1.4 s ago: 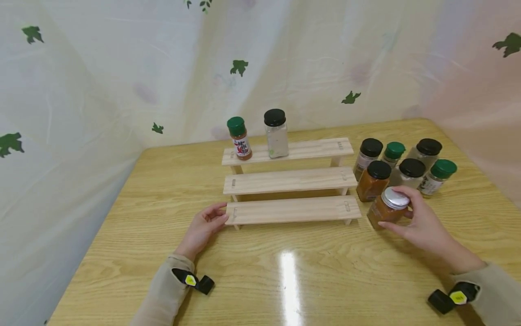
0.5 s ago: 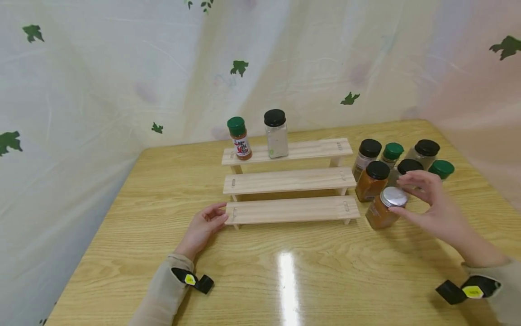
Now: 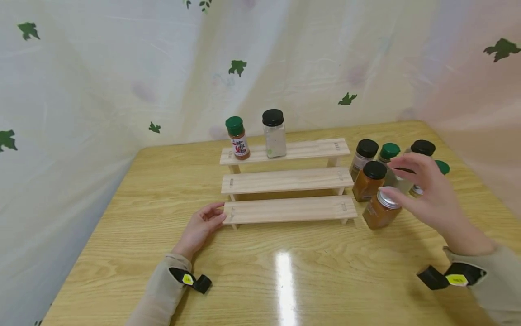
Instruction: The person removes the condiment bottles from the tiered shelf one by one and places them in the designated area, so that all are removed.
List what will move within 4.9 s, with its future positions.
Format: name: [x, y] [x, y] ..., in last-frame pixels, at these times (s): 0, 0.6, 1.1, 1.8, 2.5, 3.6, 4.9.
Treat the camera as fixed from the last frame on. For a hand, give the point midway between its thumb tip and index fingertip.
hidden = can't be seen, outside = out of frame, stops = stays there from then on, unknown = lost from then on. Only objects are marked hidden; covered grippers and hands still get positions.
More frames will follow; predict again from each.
clear jar of white seasoning with black lid: [274, 135] [274, 135] [274, 135] [274, 135] [274, 135] [277, 138] [322, 159]
right hand: [393, 174] [341, 153] [302, 139] [280, 129] [273, 131] [276, 135] [327, 157]

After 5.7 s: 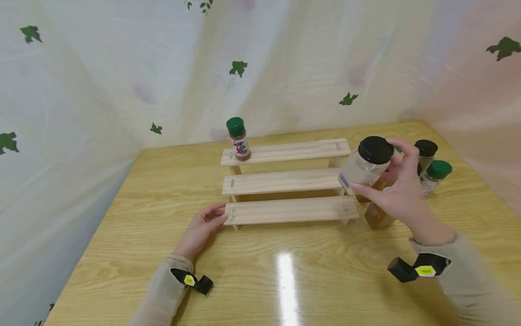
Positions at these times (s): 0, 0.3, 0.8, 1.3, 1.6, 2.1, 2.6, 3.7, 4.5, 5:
clear jar of white seasoning with black lid: [365, 166] [394, 167] [440, 175] [430, 193] [423, 199] [419, 199] stops
right hand: [371, 163] [401, 165] [441, 170] [435, 191] [426, 196] [421, 198] [418, 199] [458, 175] [359, 135] [286, 133]

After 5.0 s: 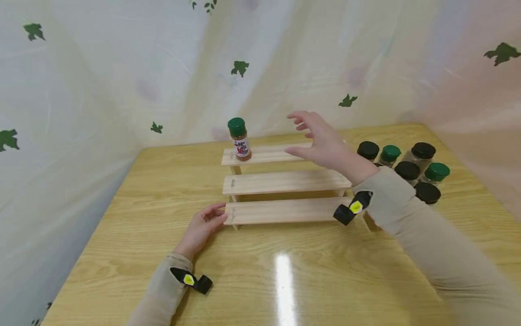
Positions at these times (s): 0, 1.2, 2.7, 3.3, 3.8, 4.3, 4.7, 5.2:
red spice bottle with green cap and white label: [240, 139] [243, 140] [265, 151] [285, 155] [329, 158] [413, 158] [454, 165] [475, 179]
right hand: [287, 134] [242, 139] [268, 148] [290, 155] [339, 156] [420, 160] [457, 159] [475, 179]

